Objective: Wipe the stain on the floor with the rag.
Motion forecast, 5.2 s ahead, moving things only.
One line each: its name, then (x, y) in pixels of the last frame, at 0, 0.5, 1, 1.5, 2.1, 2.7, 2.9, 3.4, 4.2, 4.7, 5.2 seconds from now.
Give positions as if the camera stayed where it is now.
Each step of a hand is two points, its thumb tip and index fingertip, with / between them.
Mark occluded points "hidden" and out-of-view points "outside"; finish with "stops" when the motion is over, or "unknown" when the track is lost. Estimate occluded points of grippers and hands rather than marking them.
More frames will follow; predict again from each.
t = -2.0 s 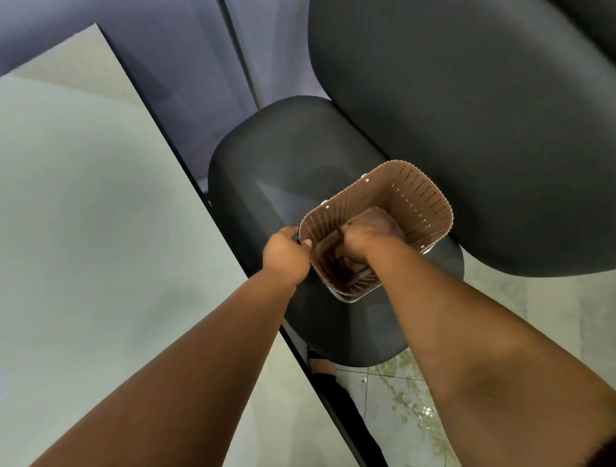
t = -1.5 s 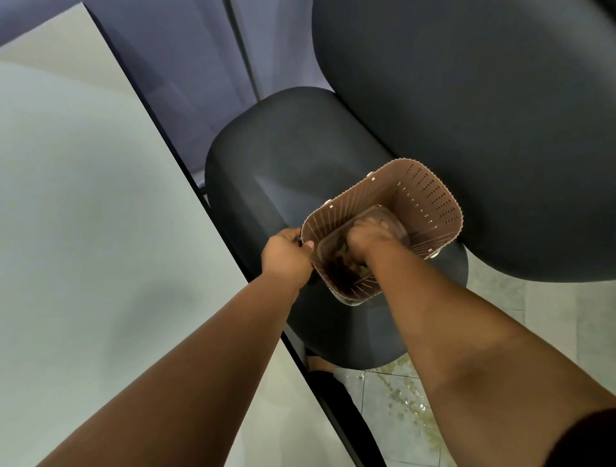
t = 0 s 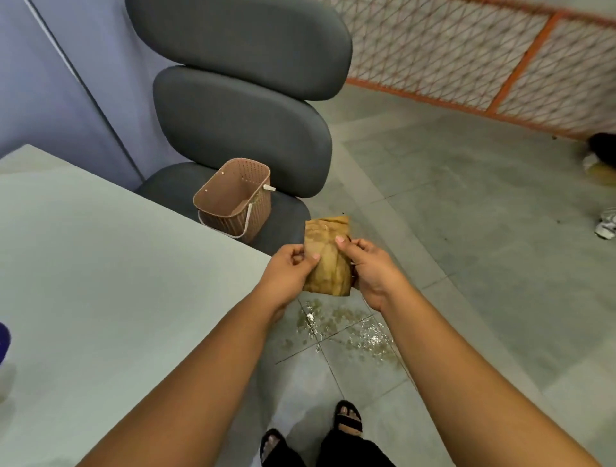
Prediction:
folded yellow-brown rag: (327, 256) (397, 297) (382, 333) (335, 353) (321, 365) (320, 363) (320, 362) (302, 337) (296, 364) (284, 339) (283, 344)
left hand: (317, 253)/(317, 252) (390, 295)/(382, 291) (379, 329)/(372, 326) (329, 353)/(328, 351) (311, 357)/(304, 356) (288, 365)/(277, 351) (281, 373)/(268, 359) stops
right hand: (334, 238)/(336, 245) (404, 291)/(404, 291) (386, 331)/(386, 326) (341, 352)/(345, 345) (322, 366)/(320, 353) (314, 369)/(317, 354) (315, 369)/(316, 354) (296, 342)/(296, 327) (291, 374)/(289, 358) (277, 345)/(277, 330) (277, 349)/(277, 334)

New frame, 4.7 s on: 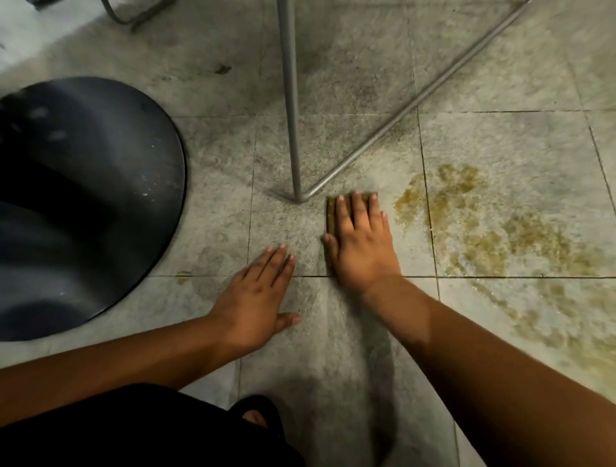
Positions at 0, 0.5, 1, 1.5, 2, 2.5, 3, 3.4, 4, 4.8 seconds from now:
folded yellow-brown rag: (350, 227) (344, 238) (346, 317) (353, 285) (349, 233) (354, 299) (346, 301) (332, 292) (315, 297) (229, 323)
left hand: (305, 313)/(291, 251) (302, 311)/(293, 250) (300, 310)/(291, 249) (300, 310)/(292, 250) (300, 310)/(291, 250) (300, 310)/(291, 249) (300, 310)/(291, 249) (288, 314)/(280, 257) (330, 303)/(315, 259) (268, 321)/(232, 292)
right hand: (327, 233)/(341, 197) (324, 243)/(337, 208) (328, 337)/(333, 298) (330, 302)/(341, 259) (327, 232)/(340, 196) (334, 309)/(342, 270) (325, 322)/(334, 277) (320, 311)/(332, 270) (344, 304)/(353, 261) (293, 303)/(304, 262)

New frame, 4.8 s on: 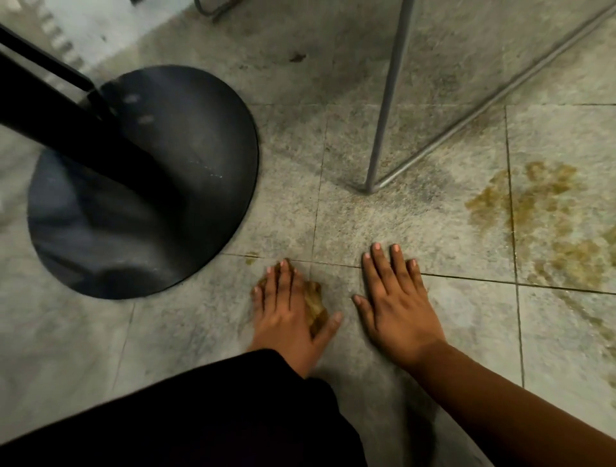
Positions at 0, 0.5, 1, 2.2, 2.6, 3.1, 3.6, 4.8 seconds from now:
folded yellow-brown rag: (294, 306) (270, 264) (270, 259) (322, 304) (367, 270) (359, 293) (443, 245) (502, 217)
left hand: (332, 309)/(295, 276) (297, 269)/(271, 231) (294, 261)/(271, 222) (277, 294)/(267, 257) (320, 286)/(314, 249) (315, 290)/(312, 255) (319, 295)/(312, 255) (431, 269)/(446, 188)
right hand: (356, 294)/(369, 255) (358, 297)/(371, 255) (359, 297)/(371, 256) (304, 338)/(307, 290) (341, 292)/(350, 239) (318, 319)/(340, 270) (403, 256)/(423, 214) (475, 205)/(491, 177)

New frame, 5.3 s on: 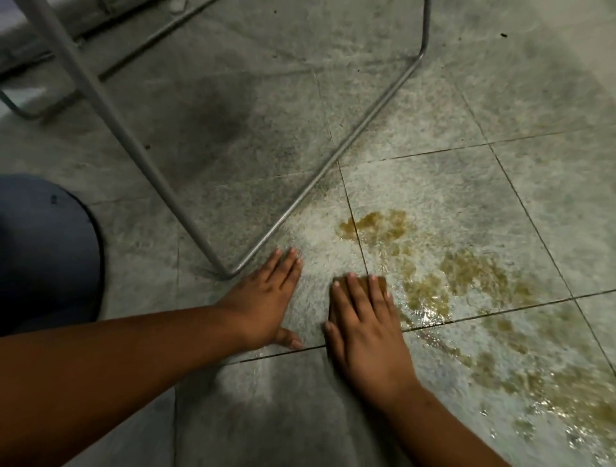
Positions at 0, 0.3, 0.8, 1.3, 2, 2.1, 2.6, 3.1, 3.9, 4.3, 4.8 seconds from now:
folded yellow-brown rag: (358, 310) (353, 218) (355, 286) (357, 299) (356, 239) (359, 272) (356, 197) (347, 194) (358, 198) (348, 331) (370, 318)
right hand: (328, 322)/(336, 287) (326, 215)/(338, 186) (325, 287)/(333, 254) (323, 310)/(344, 263) (327, 242)/(344, 205) (329, 280)/(344, 241) (328, 192)/(346, 165) (323, 194)/(334, 166) (335, 196)/(343, 167) (320, 357)/(325, 311) (341, 329)/(353, 284)

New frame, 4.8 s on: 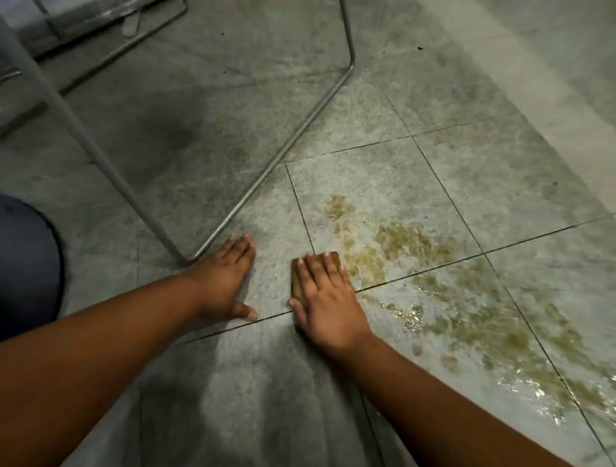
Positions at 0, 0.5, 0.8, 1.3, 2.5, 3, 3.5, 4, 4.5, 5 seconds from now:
folded yellow-brown rag: (317, 285) (367, 266) (359, 330) (359, 248) (358, 270) (357, 234) (346, 192) (355, 278) (343, 208) (353, 243)
left hand: (260, 315)/(253, 240) (292, 274)/(278, 238) (308, 274)/(293, 239) (315, 269)/(303, 234) (312, 262)/(293, 230) stops
right hand: (291, 297)/(301, 258) (344, 266)/(356, 235) (332, 347)/(342, 304) (337, 247)/(346, 217) (334, 268)/(345, 236) (332, 234)/(345, 204) (324, 188)/(338, 167) (330, 286)/(337, 253) (320, 206)/(329, 182) (331, 236)/(340, 212)

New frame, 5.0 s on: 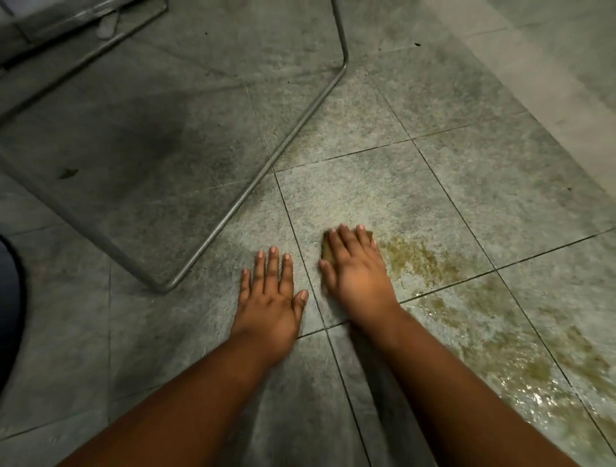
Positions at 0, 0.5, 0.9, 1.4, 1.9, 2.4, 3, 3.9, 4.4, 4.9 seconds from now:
folded yellow-brown rag: (348, 262) (360, 334) (356, 273) (361, 384) (352, 289) (343, 262) (352, 325) (370, 292) (408, 403) (426, 415)
left hand: (302, 289)/(284, 250) (302, 285)/(283, 250) (302, 286)/(283, 251) (301, 285)/(283, 251) (302, 286)/(283, 250) (302, 287)/(283, 251) (301, 287)/(283, 251) (310, 292)/(290, 254) (343, 337)/(330, 289) (359, 347)/(345, 300)
right hand: (324, 256)/(333, 227) (329, 348)/(340, 303) (333, 269)/(342, 239) (332, 407)/(338, 358) (324, 294)/(333, 256) (319, 264)/(328, 232) (326, 326)/(333, 289) (345, 290)/(353, 256) (381, 411)/(382, 361) (398, 430)/(401, 375)

